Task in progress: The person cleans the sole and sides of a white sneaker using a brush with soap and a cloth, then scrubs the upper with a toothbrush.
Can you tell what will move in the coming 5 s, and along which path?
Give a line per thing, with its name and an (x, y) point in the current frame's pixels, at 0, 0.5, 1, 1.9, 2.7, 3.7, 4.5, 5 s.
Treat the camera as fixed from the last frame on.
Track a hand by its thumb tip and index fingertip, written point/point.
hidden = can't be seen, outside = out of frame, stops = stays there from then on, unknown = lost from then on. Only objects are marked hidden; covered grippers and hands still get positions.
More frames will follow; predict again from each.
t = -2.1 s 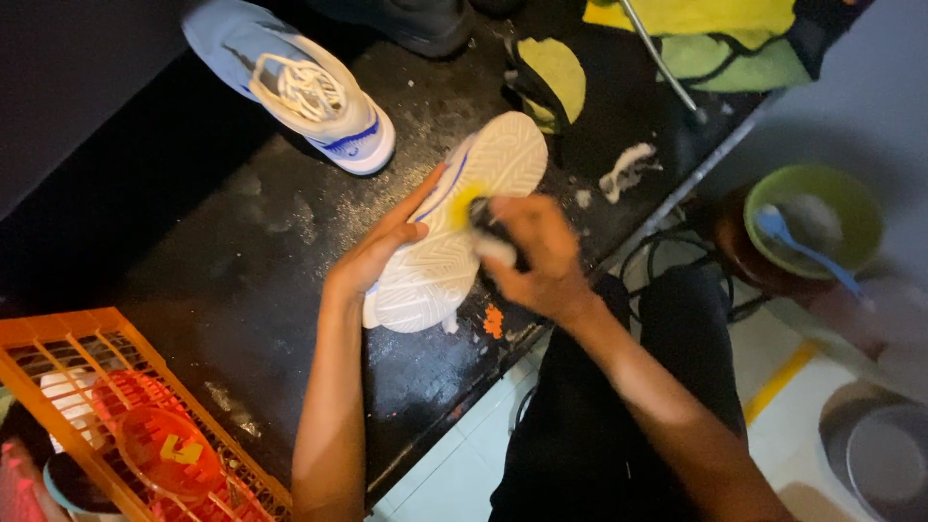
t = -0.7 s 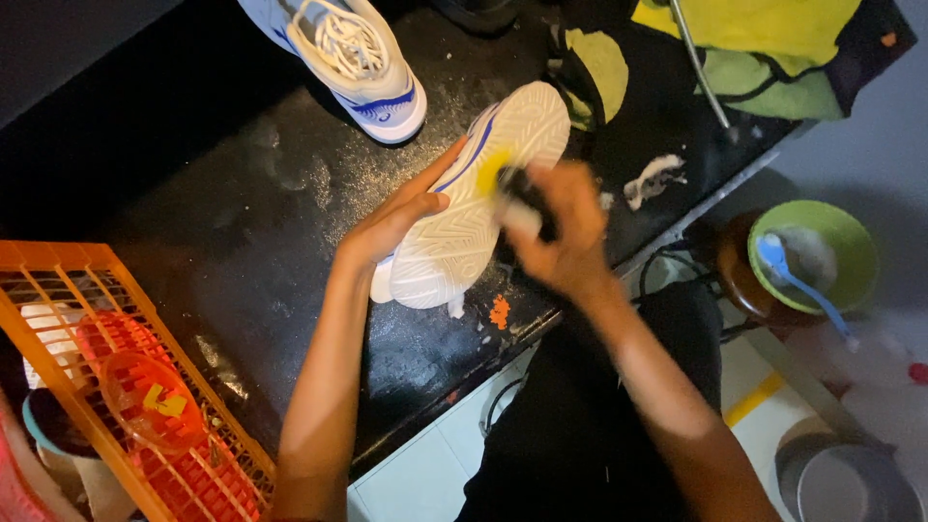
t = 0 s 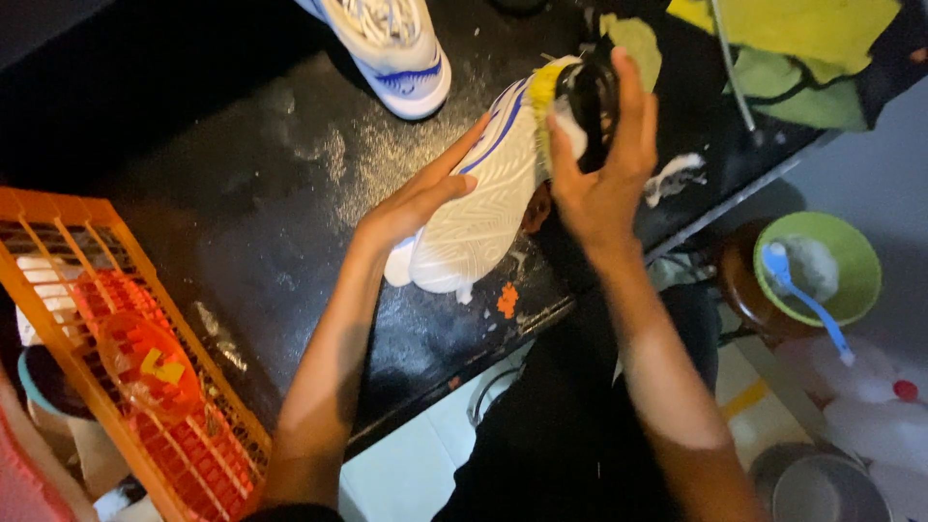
white sneaker with blue stripes, unlaced: (483, 181) (482, 185) (487, 184) (492, 194) (497, 194) (499, 193) (509, 188) (515, 186)
black scrub brush with yellow bristles: (574, 110) (582, 82) (590, 122) (746, 118) (713, 191) (761, 146) (818, 246) (821, 238)
left hand: (476, 180)/(491, 116) (475, 185)/(493, 119) (476, 186)/(499, 120) (469, 189)/(498, 129) (472, 191)/(503, 129) stops
right hand: (549, 116)/(619, 52) (570, 78)/(646, 16) (581, 138)/(629, 81) (741, 105)/(819, 79) (740, 183)/(772, 167) (699, 205)/(760, 113) (779, 259)/(851, 233) (800, 247)/(843, 228)

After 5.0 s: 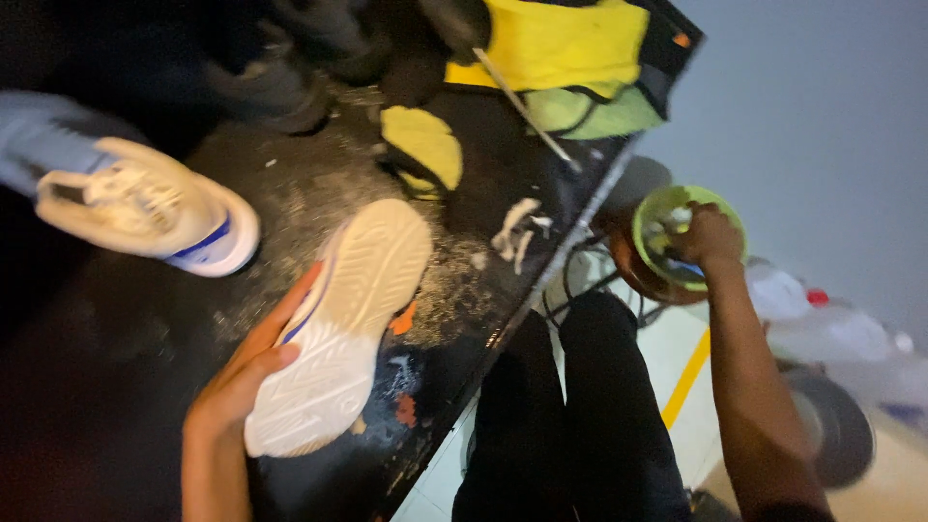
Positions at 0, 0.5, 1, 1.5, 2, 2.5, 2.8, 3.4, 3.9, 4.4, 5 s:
white sneaker with blue stripes, unlaced: (339, 328) (315, 344) (275, 360) (280, 342) (262, 305) (274, 305) (266, 315) (251, 344) (277, 364) stops
black scrub brush with yellow bristles: (673, 228) (665, 263) stops
olive-green cloth with grey back: (420, 149) (401, 145) (487, 242) (456, 309) (363, 281) (458, 314) (541, 208) (364, 475) (502, 219) (519, 281) (442, 35)
left hand: (291, 352)/(319, 269) (253, 375)/(302, 277) (226, 400)/(284, 286) (216, 378)/(263, 277) (171, 335)/(254, 283) (183, 343)/(256, 292) (179, 350)/(256, 294) (171, 357)/(244, 300) (209, 397)/(269, 287) (210, 390)/(267, 284) (217, 386)/(266, 287)
right hand: (663, 237)/(689, 207) (396, 194)/(376, 142) (494, 301)/(466, 261) (437, 371)/(417, 340) (350, 348)/(315, 314) (472, 379)/(442, 341) (529, 247)/(527, 214) outside/(341, 502) (519, 241)/(491, 188) (483, 224)/(477, 213) outside

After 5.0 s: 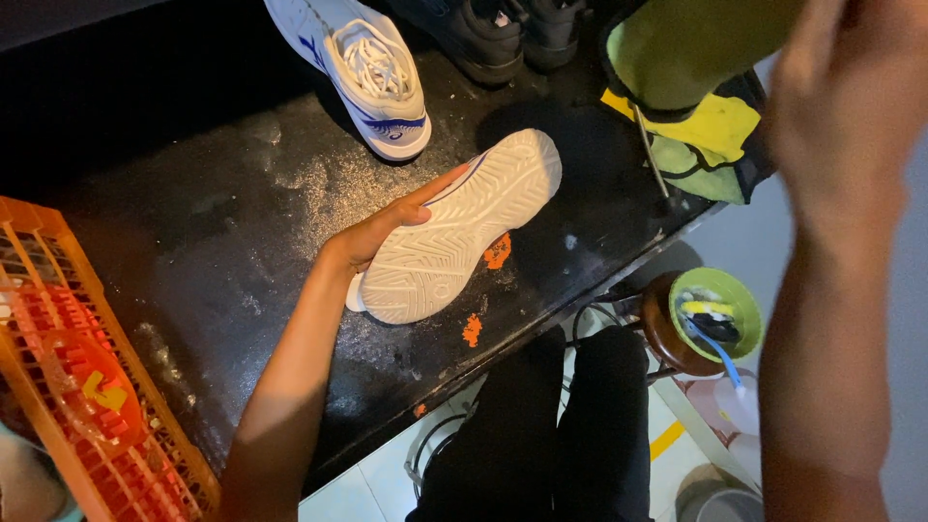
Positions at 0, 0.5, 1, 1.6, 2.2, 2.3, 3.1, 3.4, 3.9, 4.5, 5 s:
white sneaker with blue stripes, unlaced: (457, 228) (455, 228) (453, 230) (394, 282) (394, 279) (394, 278) (396, 277) (394, 276) (404, 276) (431, 256) (434, 253)
olive-green cloth with grey back: (689, 46) (738, 155) (694, 274) (456, 229) (488, 213) (497, 209) (492, 226) (476, 237) (477, 214) (499, 213) (511, 212)
left hand: (429, 216)/(466, 170) (427, 216)/(464, 169) (427, 215)/(463, 169) (421, 211)/(455, 195) (415, 215)/(437, 228) (417, 214)/(442, 230) (419, 218)/(457, 183) (414, 203)/(433, 225) (424, 211)/(449, 181) (440, 216)/(469, 174) (436, 222)/(462, 177)
right hand: outside/(810, 4) outside (736, 130)/(701, 124) (450, 121)/(463, 96) (533, 116)/(502, 114) (508, 115)/(480, 117) (497, 120)/(510, 73) (451, 89)/(455, 61) (453, 204)/(488, 141) (520, 183)/(535, 136) (540, 191)/(549, 154)

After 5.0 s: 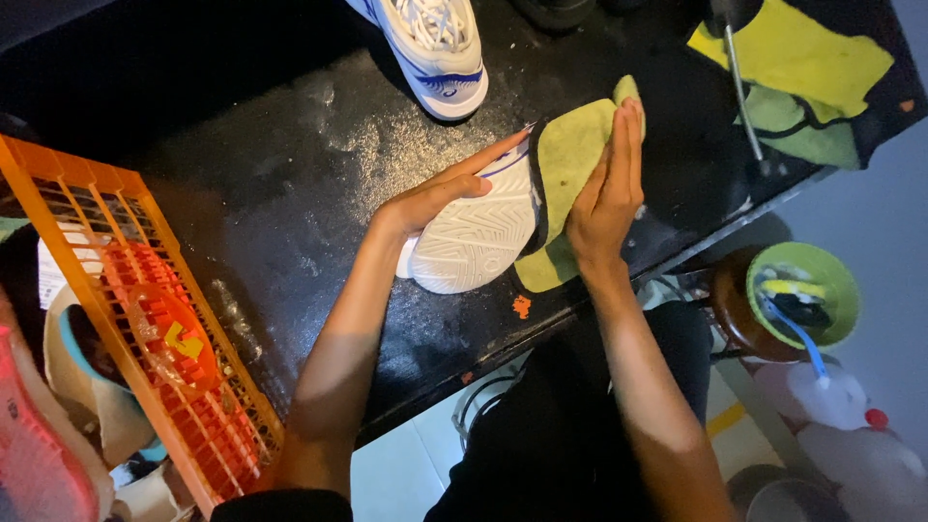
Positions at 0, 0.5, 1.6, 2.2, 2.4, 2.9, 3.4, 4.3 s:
white sneaker with blue stripes, unlaced: (486, 220) (496, 215) (534, 174) (542, 186) (539, 199) (529, 197) (537, 197) (563, 197)
olive-green cloth with grey back: (573, 177) (594, 158) (583, 204) (563, 241) (569, 271) (729, 100) (678, 117) (671, 140)
left hand: (490, 187)/(521, 137) (492, 185)/(524, 138) (512, 185)/(548, 131) (522, 195)/(554, 138) (521, 187)/(552, 132) (508, 181)/(536, 134) (515, 182)/(540, 136) (554, 181)/(560, 132)
right hand: (609, 154)/(623, 110) (572, 179)/(589, 141) (721, 183)/(697, 156) (538, 270)/(514, 231) (549, 300)/(519, 308) (907, 5)/outside (689, 188)/(686, 179) (807, 332)/(832, 321)

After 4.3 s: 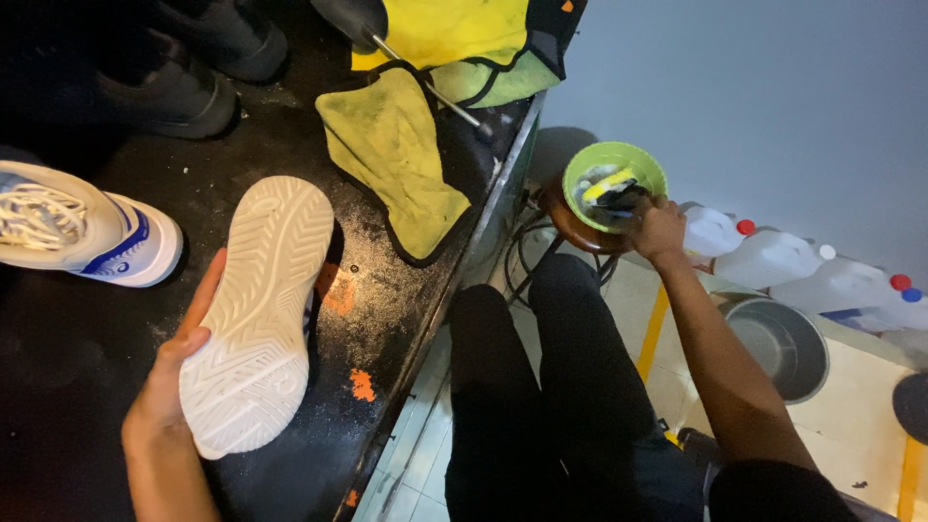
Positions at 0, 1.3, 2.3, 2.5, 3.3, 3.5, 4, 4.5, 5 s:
white sneaker with blue stripes, unlaced: (258, 316) (253, 322) (238, 322) (238, 322) (237, 325) (238, 327) (220, 325) (218, 339) (219, 327)
blue long-handled toothbrush: (626, 213) (607, 223) (597, 215) (589, 219) (587, 218) (588, 219) (594, 219) (592, 226) (604, 254)
left hand: (202, 331)/(227, 252) (195, 341)/(223, 257) (180, 347)/(213, 260) (179, 347)/(213, 262) (179, 350)/(209, 264) (180, 350)/(208, 265) (257, 369)/(202, 267) (250, 375)/(211, 277) (261, 367)/(220, 271)
right hand: (627, 222)/(639, 201) (616, 220)/(609, 236) (605, 222)/(606, 216) (611, 234)/(606, 233) (606, 229)/(604, 227) (604, 233)/(605, 231) (609, 226)/(606, 232) (607, 238)/(601, 237) (616, 279)/(608, 256)

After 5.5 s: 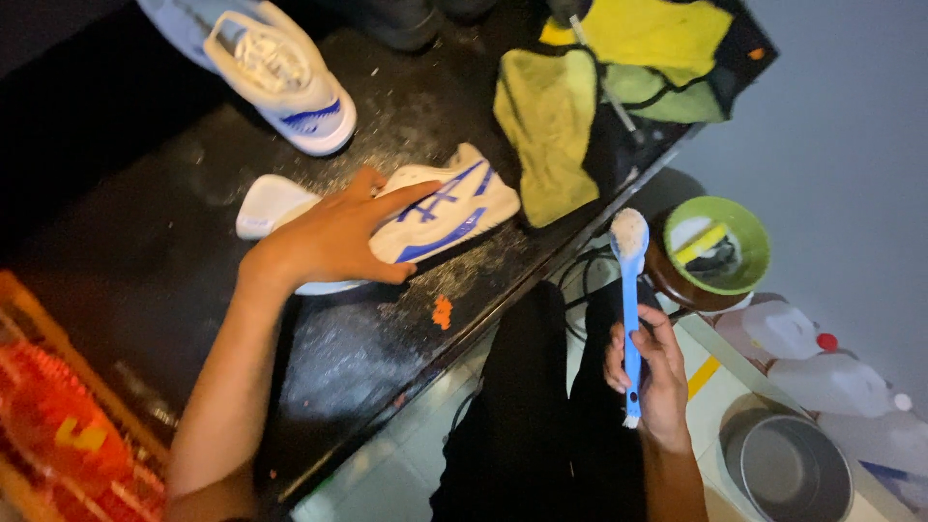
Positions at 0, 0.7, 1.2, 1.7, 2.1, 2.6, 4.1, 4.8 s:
white sneaker with blue stripes, unlaced: (413, 220) (428, 243) (432, 242) (401, 263) (402, 263) (399, 264) (400, 261) (405, 259)
blue long-handled toothbrush: (631, 312) (537, 261) (525, 236) (497, 265) (512, 248) (487, 265) (523, 231) (506, 256)
left hand: (408, 276)/(440, 182) (458, 273)/(459, 181) (448, 282)/(466, 185) (452, 231)/(427, 214) (445, 229)/(440, 210) (445, 229)/(444, 211) (448, 213)/(442, 211) (451, 216)/(438, 217)
right hand: (635, 337)/(632, 312) (547, 289)/(534, 248) (526, 255)/(524, 209) (505, 282)/(485, 240) (527, 274)/(508, 232) (506, 294)/(483, 256) (538, 265)/(520, 216) (527, 298)/(507, 257)

